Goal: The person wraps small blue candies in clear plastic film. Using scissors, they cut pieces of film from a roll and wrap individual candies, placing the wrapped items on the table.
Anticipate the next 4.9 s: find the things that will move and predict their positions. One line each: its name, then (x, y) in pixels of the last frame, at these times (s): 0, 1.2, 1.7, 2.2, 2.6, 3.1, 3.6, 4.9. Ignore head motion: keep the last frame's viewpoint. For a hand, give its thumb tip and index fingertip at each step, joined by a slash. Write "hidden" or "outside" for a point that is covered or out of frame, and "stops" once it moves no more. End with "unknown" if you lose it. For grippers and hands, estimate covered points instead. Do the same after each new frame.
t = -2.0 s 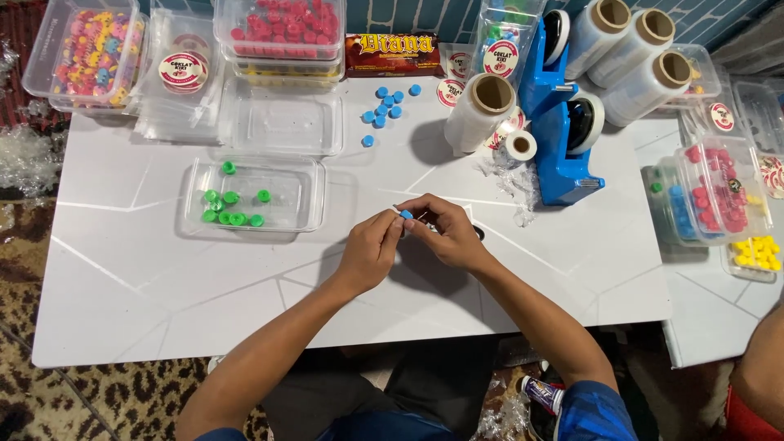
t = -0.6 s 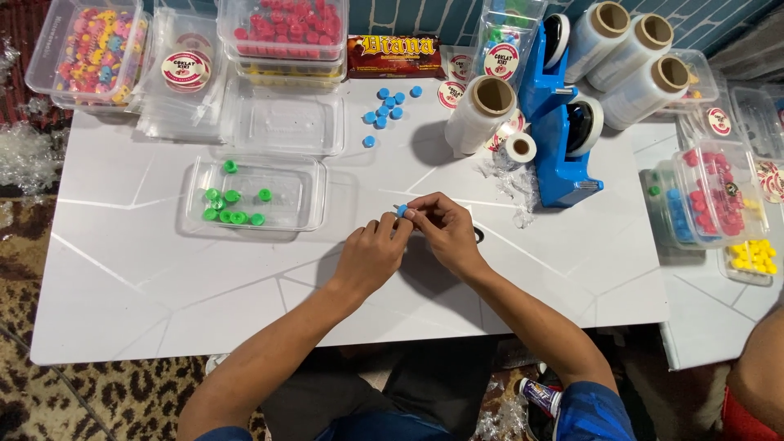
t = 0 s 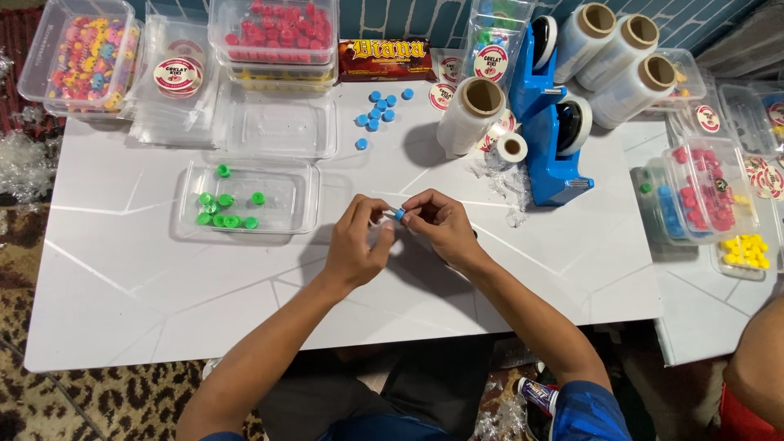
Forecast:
left hand: (390, 221)/(387, 216) (402, 227)/(404, 216) (399, 228)/(391, 226) (400, 222)/(398, 235) (399, 224)/(403, 206) (400, 221)/(401, 212) (395, 221)/(396, 221) (389, 224)/(385, 248)
right hand: (401, 218)/(404, 206) (407, 224)/(405, 232) (405, 228)/(409, 232) (406, 222)/(408, 221) (409, 215)/(405, 221) (403, 218)/(401, 224) (400, 223)/(405, 219) (398, 225)/(393, 216)

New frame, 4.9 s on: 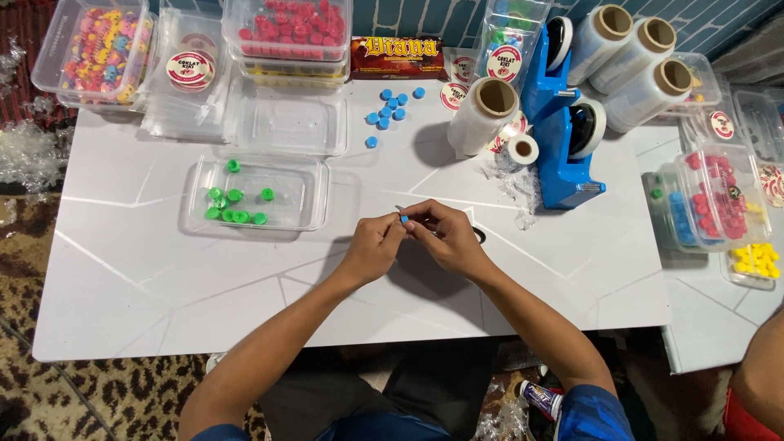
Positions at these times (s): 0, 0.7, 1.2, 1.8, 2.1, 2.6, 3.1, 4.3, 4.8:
small blue candy: (403, 220) hidden hidden hidden (405, 223) (404, 223) (372, 197) (371, 193) (383, 202)
black-handled scissors: (439, 233) (439, 233) (439, 233) (439, 233) (439, 233) (439, 233) (439, 233) (468, 234) (432, 245)
left hand: (397, 224)/(392, 248) (392, 225)/(390, 242) (396, 227)/(394, 239) (396, 226)/(390, 238) (396, 225)/(394, 246) (401, 224)/(395, 249) (370, 206)/(355, 218) (367, 196)/(354, 212) (377, 207)/(366, 222)
right hand: (406, 225)/(401, 215) (404, 229)/(400, 220) (406, 231)/(399, 220) (404, 230)/(398, 221) (409, 231)/(404, 218) (410, 228)/(404, 221) (425, 211)/(424, 193) (467, 267)/(465, 265) (412, 269)/(430, 258)

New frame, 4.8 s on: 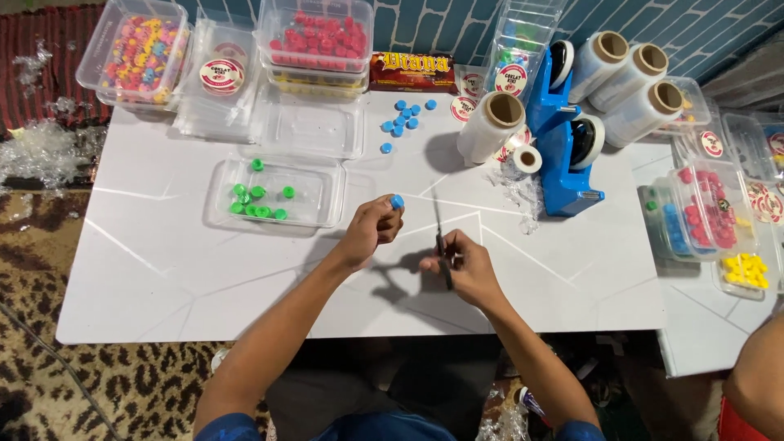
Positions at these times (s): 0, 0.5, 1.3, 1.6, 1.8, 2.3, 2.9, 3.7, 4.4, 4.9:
small blue candy: (397, 201) (391, 198) (382, 193) (394, 200) (399, 203) (408, 201) (409, 200) (397, 186) stops
black-handled scissors: (441, 243) (452, 203) (414, 233) (415, 232) (416, 231) (417, 231) (415, 230) (461, 220) stops
left hand: (391, 205)/(381, 219) (416, 223)/(412, 247) (378, 199)/(372, 207) (389, 207)/(386, 220) (391, 206)/(393, 230) (398, 202)/(395, 223) (399, 205)/(410, 225) (383, 199)/(381, 214) (407, 207)/(404, 203) (421, 220)/(419, 219)
right hand: (421, 265)/(438, 256) (418, 227)/(436, 211) (405, 260)/(427, 247) (404, 257)/(429, 247) (404, 258)/(428, 249) (405, 255)/(423, 262) (407, 250)/(421, 261) (463, 249)/(481, 225) (481, 254)/(499, 226) (430, 214)/(428, 215)

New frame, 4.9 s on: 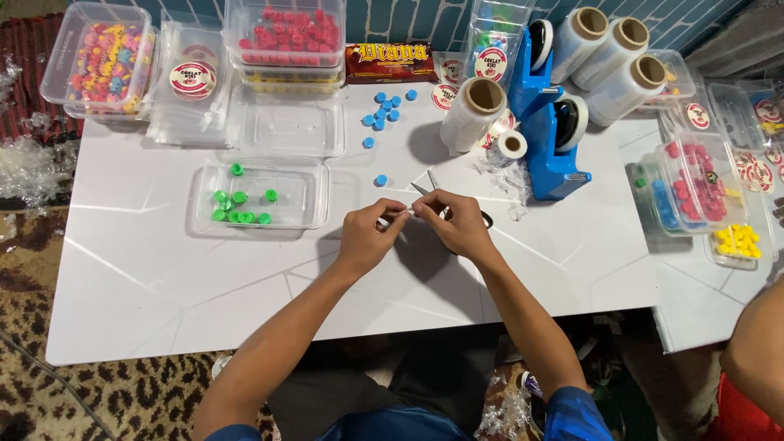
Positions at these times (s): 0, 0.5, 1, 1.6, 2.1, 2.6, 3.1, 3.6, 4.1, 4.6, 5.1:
small blue candy: (381, 180) (383, 179) (385, 184) (393, 190) (390, 188) (391, 188) (395, 188) (399, 189) (396, 187) (400, 189) (401, 193)
left hand: (407, 213)/(405, 212) (388, 196)/(383, 178) (384, 193)/(382, 184) (392, 198)/(385, 190) (390, 195)/(382, 189) (391, 194)/(381, 189) (394, 196)/(388, 185) (397, 198)/(393, 185) (392, 199)/(390, 185) (398, 198)/(399, 188) (401, 199)/(402, 190)
right hand: (416, 206)/(414, 207) (484, 177)/(486, 170) (541, 176)/(540, 185) (582, 165)/(576, 168) (586, 164)/(579, 170) (586, 183)/(580, 183) (577, 187)/(570, 190) (564, 189)/(561, 191) (492, 199)/(484, 196) (413, 188)/(408, 183) (409, 193)/(406, 190)

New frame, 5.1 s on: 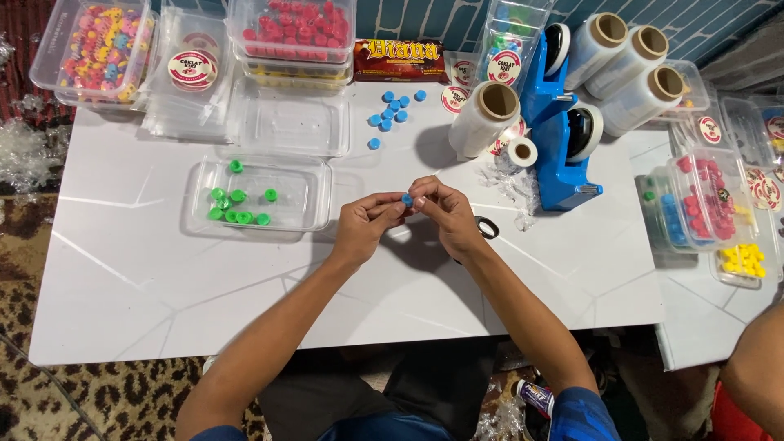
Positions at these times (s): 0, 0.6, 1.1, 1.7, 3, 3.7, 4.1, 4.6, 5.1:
right hand: (415, 199)/(411, 196) (413, 200)/(411, 198) (411, 205)/(409, 202) (419, 205)/(415, 193) (413, 206)/(422, 187) (411, 213)/(412, 208) (412, 210)/(408, 202) (410, 220)/(407, 197) (412, 222)/(412, 207)

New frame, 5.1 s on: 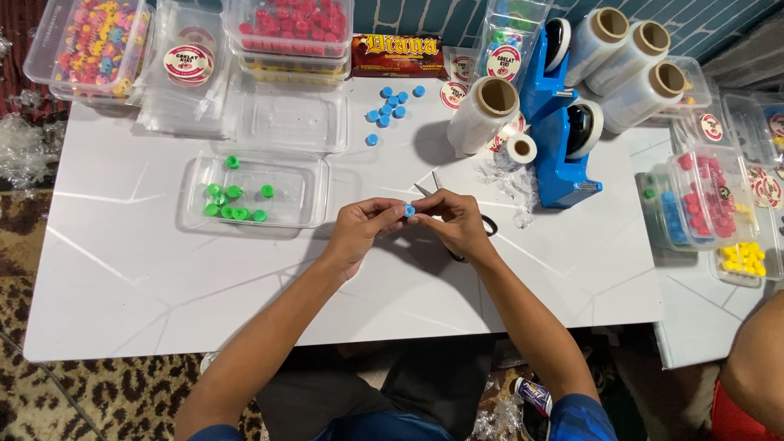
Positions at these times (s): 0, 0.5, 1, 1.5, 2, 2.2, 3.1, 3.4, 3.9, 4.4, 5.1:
small blue candy: (409, 211) (408, 210) (409, 212) (423, 186) (417, 169) (391, 99) stops
roll of clear plastic film: (483, 116) (483, 116) (483, 116) (483, 116) (483, 116) (483, 116) (485, 117) (457, 164) (418, 193) (423, 190) (427, 188)
left hand: (403, 207)/(404, 205) (406, 206)/(407, 205) (408, 209)/(408, 206) (384, 188)/(392, 189) (371, 184)/(381, 191) (372, 184)/(381, 191) (381, 189)/(389, 198) (391, 193)/(392, 178) (384, 185)/(383, 182) (377, 185)/(382, 190) (370, 182)/(377, 187)
right hand: (410, 219)/(410, 204) (410, 216)/(410, 204) (407, 220)/(406, 201) (421, 194)/(424, 176) (414, 179)/(426, 175) (418, 175)/(419, 149) (463, 131)/(512, 90) (448, 164)/(477, 131) (406, 202)/(430, 158) (405, 209)/(445, 154) (423, 191)/(433, 143)

